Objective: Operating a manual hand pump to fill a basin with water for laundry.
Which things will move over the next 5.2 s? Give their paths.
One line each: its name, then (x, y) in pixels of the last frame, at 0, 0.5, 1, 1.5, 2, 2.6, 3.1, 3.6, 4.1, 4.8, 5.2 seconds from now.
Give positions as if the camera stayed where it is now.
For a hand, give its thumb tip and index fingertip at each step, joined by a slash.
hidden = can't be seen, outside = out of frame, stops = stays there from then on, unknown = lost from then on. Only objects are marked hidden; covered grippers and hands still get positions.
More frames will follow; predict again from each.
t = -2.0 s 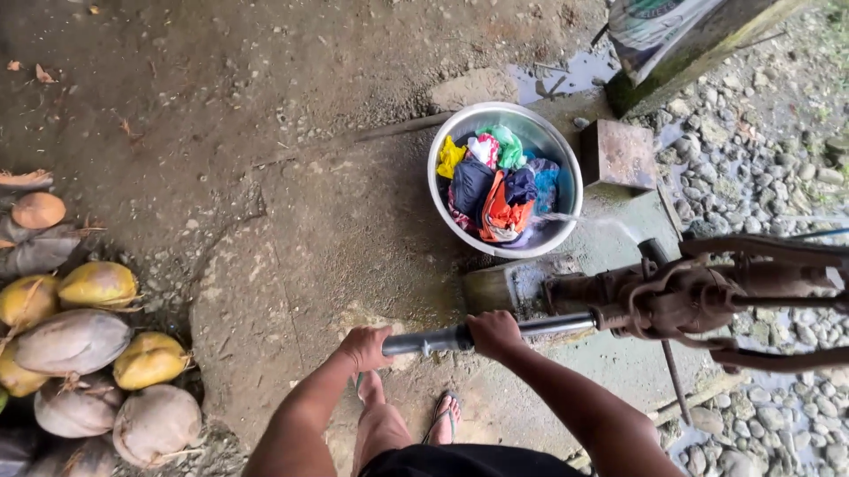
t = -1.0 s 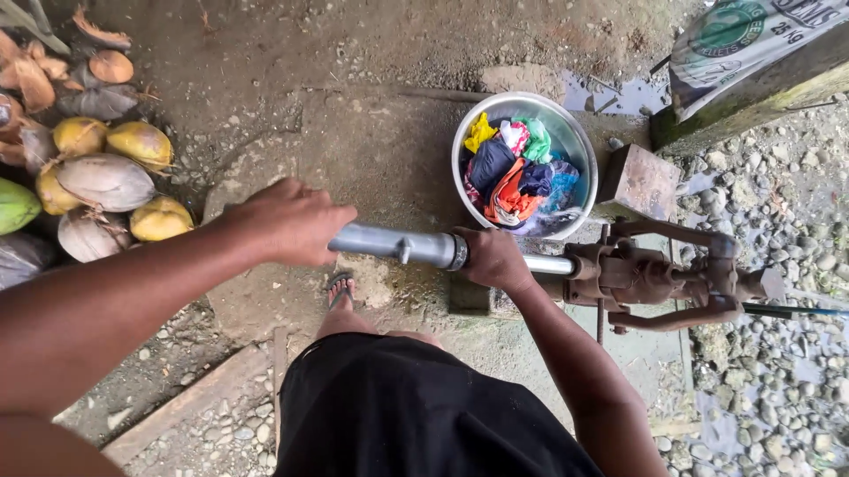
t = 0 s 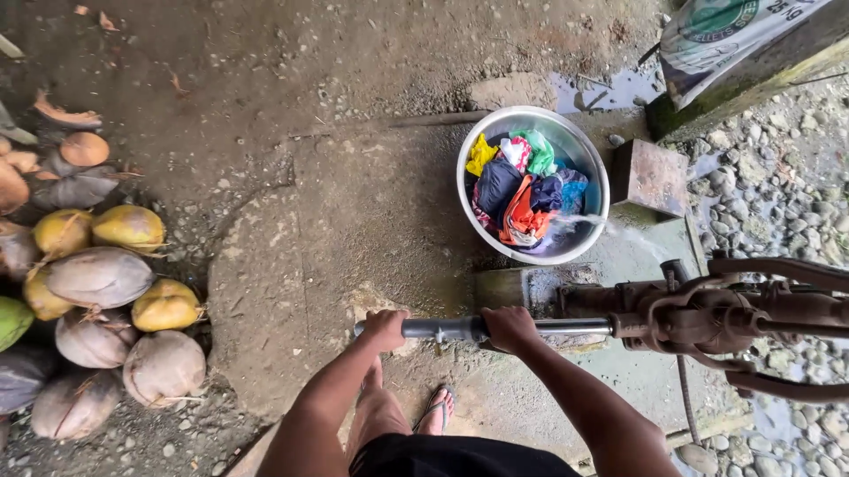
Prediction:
metal pump handle: (475, 329) (510, 346) (480, 329) (475, 324) (477, 331) (496, 341) (472, 327) (471, 329) (530, 347) (475, 326) (471, 318)
left hand: (401, 335)/(406, 324) (391, 388)/(395, 357) (377, 363)/(374, 331) (394, 334)/(398, 322) (374, 364)/(380, 341) (397, 390)/(387, 350) (387, 341)/(390, 322) (373, 360)/(381, 339) (432, 396)/(444, 349) (381, 350)/(386, 320) (396, 329)/(394, 310)
right hand: (492, 334)/(489, 326) (518, 348)/(526, 317) (505, 333)/(496, 311) (483, 335)/(485, 319) (490, 338)/(490, 316) (508, 341)/(499, 311) (486, 329)/(481, 320) (482, 344)/(481, 322) (534, 360)/(527, 321) (496, 333)/(485, 313) (484, 328)/(484, 315)

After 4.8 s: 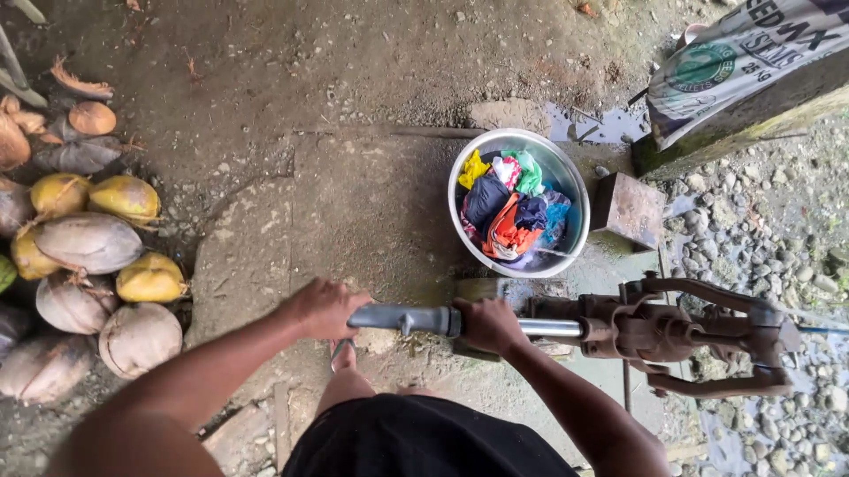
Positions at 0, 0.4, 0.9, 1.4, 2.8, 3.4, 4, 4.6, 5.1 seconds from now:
metal pump handle: (444, 321) (443, 317) (453, 338) (449, 323) (457, 330) (431, 317) (431, 312) (459, 336) (436, 310)
left hand: (355, 332)/(362, 305) (371, 320)/(372, 302) (351, 372)/(350, 342) (355, 339)/(355, 315) (361, 355)/(364, 328) (342, 330)/(342, 311) (338, 329)/(342, 310) (354, 381)/(339, 344) (338, 321)/(336, 306)
right hand: (464, 330)/(455, 312) (454, 328)/(455, 315) (392, 379)/(365, 328) (385, 335)/(383, 314) (481, 361)/(467, 307) (436, 332)/(434, 307) (433, 325)/(430, 300) (472, 353)/(475, 312) (433, 329)/(439, 298)

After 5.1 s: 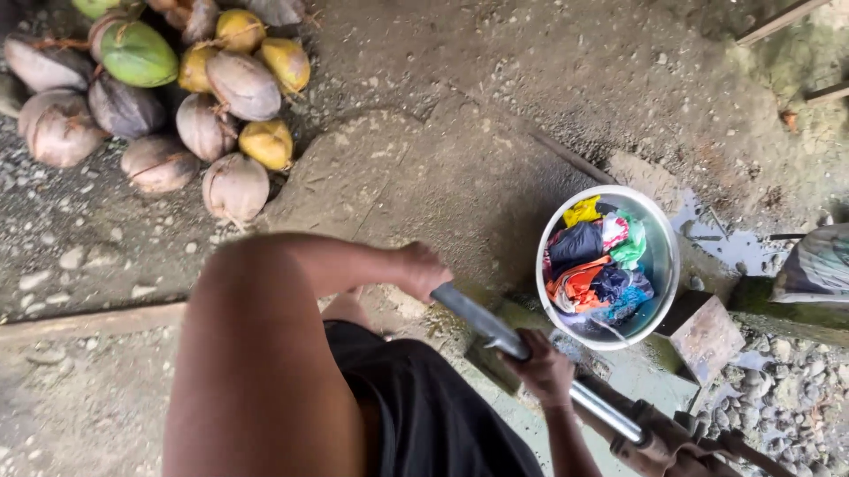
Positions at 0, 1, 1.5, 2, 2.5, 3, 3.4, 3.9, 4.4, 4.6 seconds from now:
metal pump handle: (515, 344) (556, 379) (542, 373) (504, 336) (514, 345) (533, 389) (501, 340) (490, 325) (543, 357) (547, 383)
left hand: (430, 302)/(433, 287) (461, 343)/(477, 303) (454, 333)/(460, 305) (428, 293)/(434, 285) (421, 305)/(438, 284) (449, 372)/(447, 327) (426, 304)/(426, 279) (422, 285)/(427, 276) (456, 339)/(449, 289) (453, 366)/(447, 322)
right hand: (497, 356)/(517, 332) (539, 394)/(558, 359) (527, 383)/(551, 359) (492, 340)/(504, 322) (496, 356)/(530, 334) (512, 393)/(541, 368) (484, 350)/(503, 329) (487, 334)/(500, 326) (518, 367)/(540, 333) (522, 395)/(548, 359)

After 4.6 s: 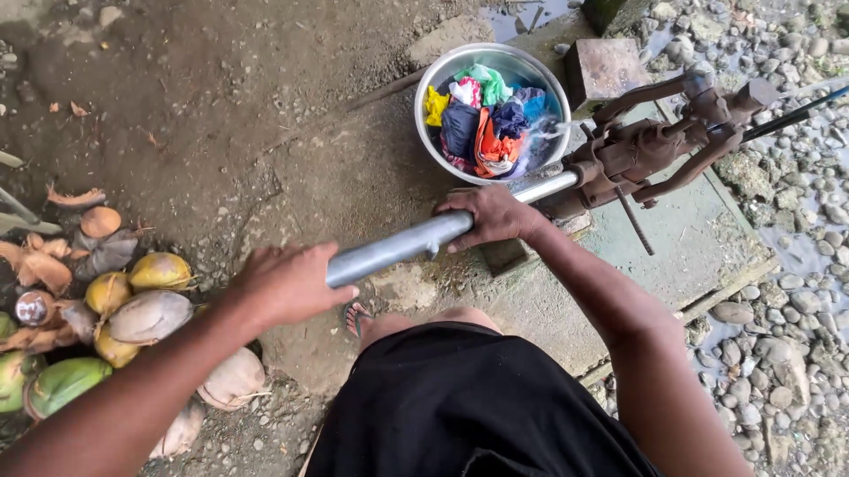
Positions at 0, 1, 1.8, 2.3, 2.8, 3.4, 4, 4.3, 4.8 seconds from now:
metal pump handle: (440, 231) (434, 246) (439, 241) (424, 239) (437, 241) (441, 225) (431, 229) (433, 239) (437, 236)
left hand: (358, 296)/(334, 279) (369, 279)/(369, 271) (356, 302)/(336, 283) (345, 283)/(336, 269) (377, 277)/(372, 265) (363, 282)/(339, 257) (347, 279)/(330, 266) (370, 279)/(373, 253) (363, 284)/(361, 274)
right hand: (447, 255)/(438, 216) (436, 249)/(436, 239) (445, 266)/(435, 230) (420, 256)/(418, 230) (436, 246)/(435, 234) (450, 250)/(438, 206) (428, 251)/(427, 225) (428, 246)/(426, 232) (435, 250)/(432, 231)

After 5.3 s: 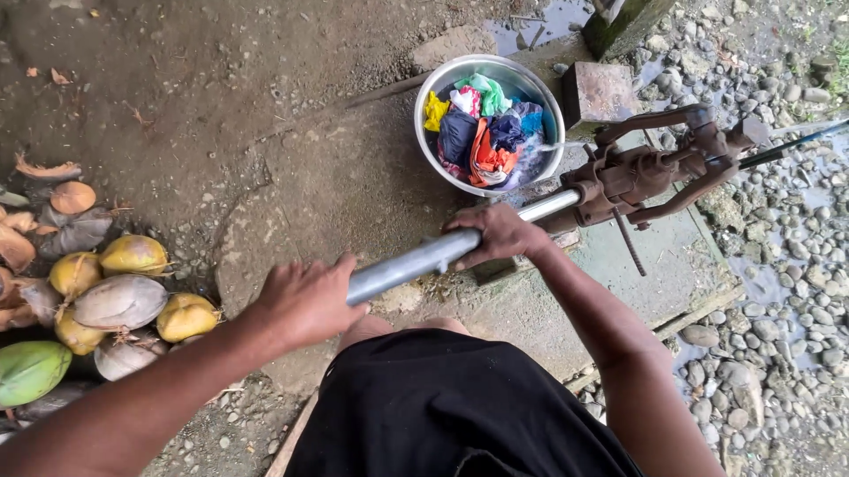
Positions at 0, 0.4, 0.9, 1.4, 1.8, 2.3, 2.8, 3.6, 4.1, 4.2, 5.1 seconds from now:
metal pump handle: (448, 248) (431, 241) (431, 252) (431, 247) (437, 254) (438, 257) (433, 246) (437, 248) (441, 237) (442, 239) (437, 245)
left hand: (371, 306)/(349, 287) (344, 285)/(333, 267) (366, 283)/(366, 275) (348, 299)/(348, 283) (354, 305)/(347, 288) (360, 305)/(348, 288) (354, 284)/(347, 275) (355, 299)/(351, 285) (365, 286)/(351, 265) (363, 291)/(349, 279) (364, 277)/(367, 265)
right hand: (454, 271)/(446, 236) (428, 262)/(426, 235) (426, 261)/(424, 246) (431, 260)/(430, 244) (440, 272)/(434, 241) (446, 270)/(439, 241) (429, 260)/(426, 241) (438, 271)/(426, 243) (452, 260)/(433, 219) (452, 258)/(433, 225) (431, 250)/(421, 243)

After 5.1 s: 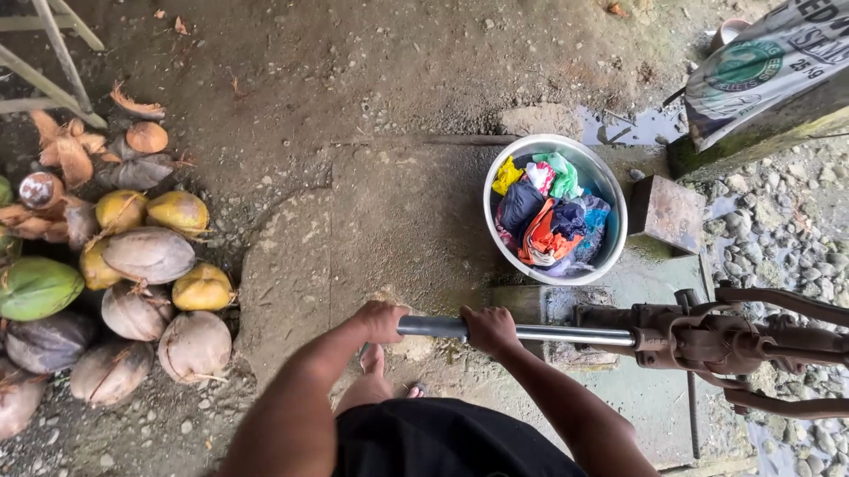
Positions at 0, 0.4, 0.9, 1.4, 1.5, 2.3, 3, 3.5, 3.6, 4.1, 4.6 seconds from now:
metal pump handle: (480, 330) (485, 337) (515, 367) (486, 336) (482, 334) (490, 339) (489, 339) (482, 331) (481, 329) (505, 353) (510, 363)
left hand: (399, 336)/(404, 322) (388, 356)/(393, 337) (431, 400)/(416, 371) (401, 347)/(395, 330) (397, 346)/(393, 330) (396, 364)/(392, 331) (407, 358)/(399, 335) (394, 336)/(397, 329) (392, 333)/(397, 326) (411, 384)/(402, 350) (419, 395)/(399, 361)
right hand: (473, 332)/(464, 320) (470, 348)/(464, 324) (509, 386)/(497, 340) (475, 345)/(465, 324) (472, 340)/(461, 323) (474, 356)/(469, 323) (483, 350)/(472, 322) (468, 332)/(463, 322) (466, 330)/(462, 321) (496, 373)/(487, 323) (495, 383)/(499, 346)

